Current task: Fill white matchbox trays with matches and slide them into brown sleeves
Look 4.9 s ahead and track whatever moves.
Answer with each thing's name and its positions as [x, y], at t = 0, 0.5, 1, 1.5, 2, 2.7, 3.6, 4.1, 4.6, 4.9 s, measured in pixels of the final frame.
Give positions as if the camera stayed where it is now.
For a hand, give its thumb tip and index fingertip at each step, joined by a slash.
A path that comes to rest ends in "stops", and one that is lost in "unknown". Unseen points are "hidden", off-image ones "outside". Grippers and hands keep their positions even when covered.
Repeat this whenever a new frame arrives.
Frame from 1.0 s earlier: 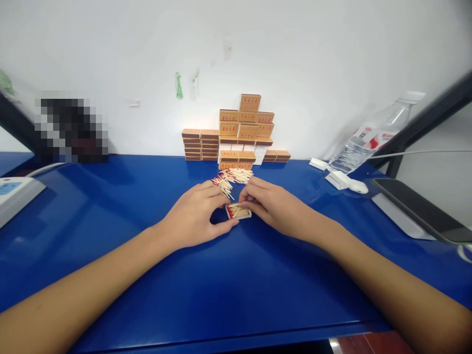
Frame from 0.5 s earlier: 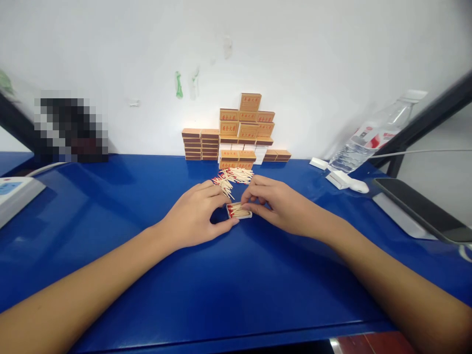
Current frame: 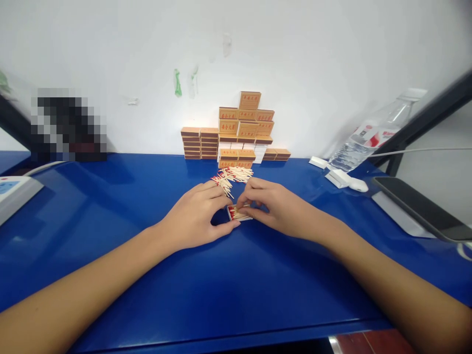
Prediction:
white matchbox tray: [239, 213] [239, 213] [240, 213] [238, 213] [247, 227] [238, 208] [242, 216] [236, 206] [240, 213] [240, 212]
red-tipped match: hidden hidden hidden hidden [229, 193] [240, 196] hidden hidden hidden hidden
red-tipped match: hidden hidden hidden hidden hidden [237, 191] [234, 191] [236, 204] hidden hidden
left hand: [239, 220]/[234, 212] [240, 221]/[233, 212] [239, 221]/[233, 212] [239, 220]/[233, 213] [243, 236]/[237, 224] [236, 217]/[230, 208] [239, 224]/[233, 214] [235, 216]/[228, 207] [237, 222]/[232, 213] [238, 222]/[232, 214]
right hand: [244, 208]/[239, 211] [243, 209]/[246, 213] [246, 203]/[247, 209] [242, 209]/[242, 214] [235, 193]/[241, 194] [250, 194]/[251, 200] [243, 190]/[244, 191] [245, 204]/[245, 208] [250, 188]/[250, 190] [253, 182]/[253, 185]

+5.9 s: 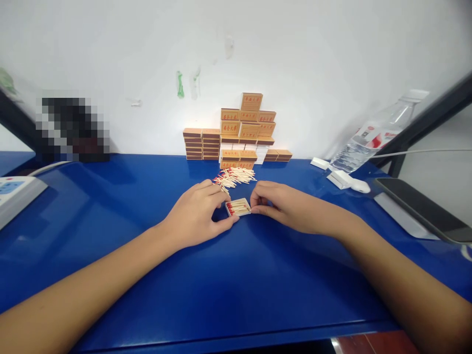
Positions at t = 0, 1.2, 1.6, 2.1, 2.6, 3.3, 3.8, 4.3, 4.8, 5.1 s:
white matchbox tray: [238, 207] [238, 213] [237, 214] [241, 218] [242, 219] [244, 220] [243, 219] [244, 218] [243, 216] [243, 215]
left hand: [236, 217]/[230, 207] [240, 222]/[232, 216] [241, 223]/[231, 217] [237, 225]/[230, 221] [238, 226]/[233, 220] [238, 226]/[233, 219] [238, 225]/[235, 217] [239, 226]/[235, 218] [239, 223]/[235, 216] [238, 222]/[233, 216]
right hand: [253, 207]/[257, 211] [240, 219]/[241, 224] [240, 220]/[241, 224] [243, 227]/[244, 230] [243, 217]/[246, 220] [244, 215]/[252, 219] [245, 212]/[254, 216] [247, 182]/[251, 186] [239, 181]/[243, 184] [243, 181]/[248, 185]

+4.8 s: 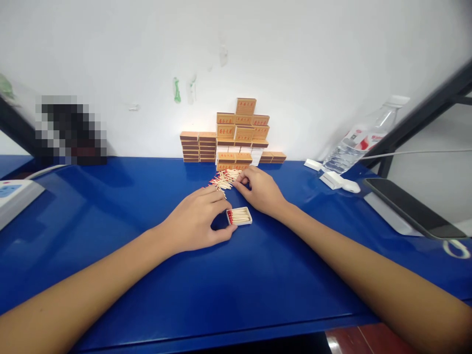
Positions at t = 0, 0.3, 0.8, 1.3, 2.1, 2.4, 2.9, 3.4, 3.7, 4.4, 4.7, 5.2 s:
few red-tipped matches: [232, 182] [232, 181] [237, 204] [235, 206] [235, 210] hidden hidden hidden hidden hidden hidden hidden
right hand: [235, 182]/[239, 186] [239, 182]/[244, 186] [244, 204]/[250, 210] [242, 207]/[246, 212] [241, 216]/[243, 218] [243, 214]/[247, 214] [244, 199]/[244, 199] [241, 211]/[244, 215] [240, 211]/[246, 216] [244, 192]/[245, 196] [261, 176]/[262, 179] [252, 181]/[253, 181]

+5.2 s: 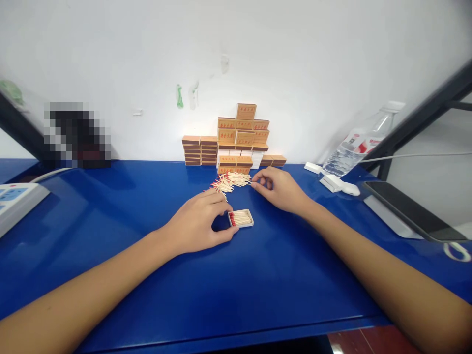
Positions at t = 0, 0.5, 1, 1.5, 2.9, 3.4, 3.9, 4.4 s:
red-tipped match: [247, 182] [249, 183] [250, 184] [238, 206] hidden hidden hidden hidden
right hand: [253, 184]/[253, 184] [256, 184]/[260, 189] [259, 184]/[260, 189] [245, 204]/[250, 210] [243, 212]/[237, 215] stops

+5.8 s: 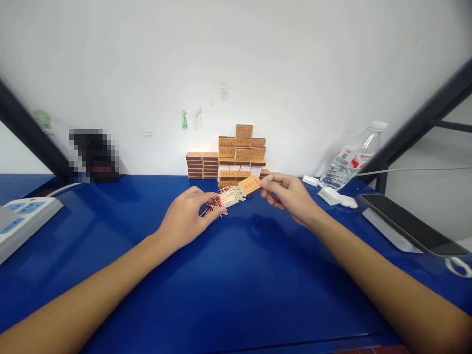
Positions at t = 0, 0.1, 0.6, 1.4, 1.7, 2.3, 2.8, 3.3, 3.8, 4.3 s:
brown matchbox sleeve: [250, 185] [245, 190] [246, 191] [245, 192] [238, 196] [235, 201] [207, 145] [211, 149] stops
left hand: [223, 209]/[220, 202] [224, 210]/[221, 203] [223, 208]/[221, 195] [222, 206]/[222, 194] [226, 210]/[226, 193] [229, 216]/[229, 197] [202, 153]/[200, 148] [210, 150]/[209, 145] [208, 195]/[209, 196] [213, 204]/[214, 202]
right hand: [259, 183]/[263, 190] [252, 189]/[257, 196] [255, 192]/[259, 198] [250, 194]/[241, 183] [246, 197]/[237, 178] [240, 209]/[233, 183] [248, 195]/[241, 191] [251, 192]/[248, 202] [268, 166]/[268, 172] unknown

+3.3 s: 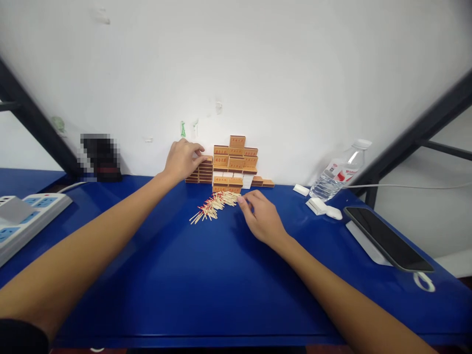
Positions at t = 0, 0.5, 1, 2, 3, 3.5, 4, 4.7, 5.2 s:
brown matchbox sleeve: [257, 179] [257, 179] [258, 186] [258, 204] stops
white matchbox tray: [302, 190] [302, 190] [302, 190] [297, 189] [235, 278] [234, 280] [231, 269] [219, 237] [217, 230]
few red-tipped matches: hidden hidden hidden hidden hidden hidden [208, 219] [228, 216] [232, 219]
left hand: [205, 159]/[205, 154] [199, 202]/[200, 202] [203, 210]/[204, 208] [203, 211]/[206, 208] [225, 292]/[220, 271] [224, 294]/[220, 276] [223, 281]/[216, 267] [215, 244]/[213, 236] [213, 237]/[210, 229]
right hand: [237, 201]/[236, 209] [260, 175]/[260, 180] unknown

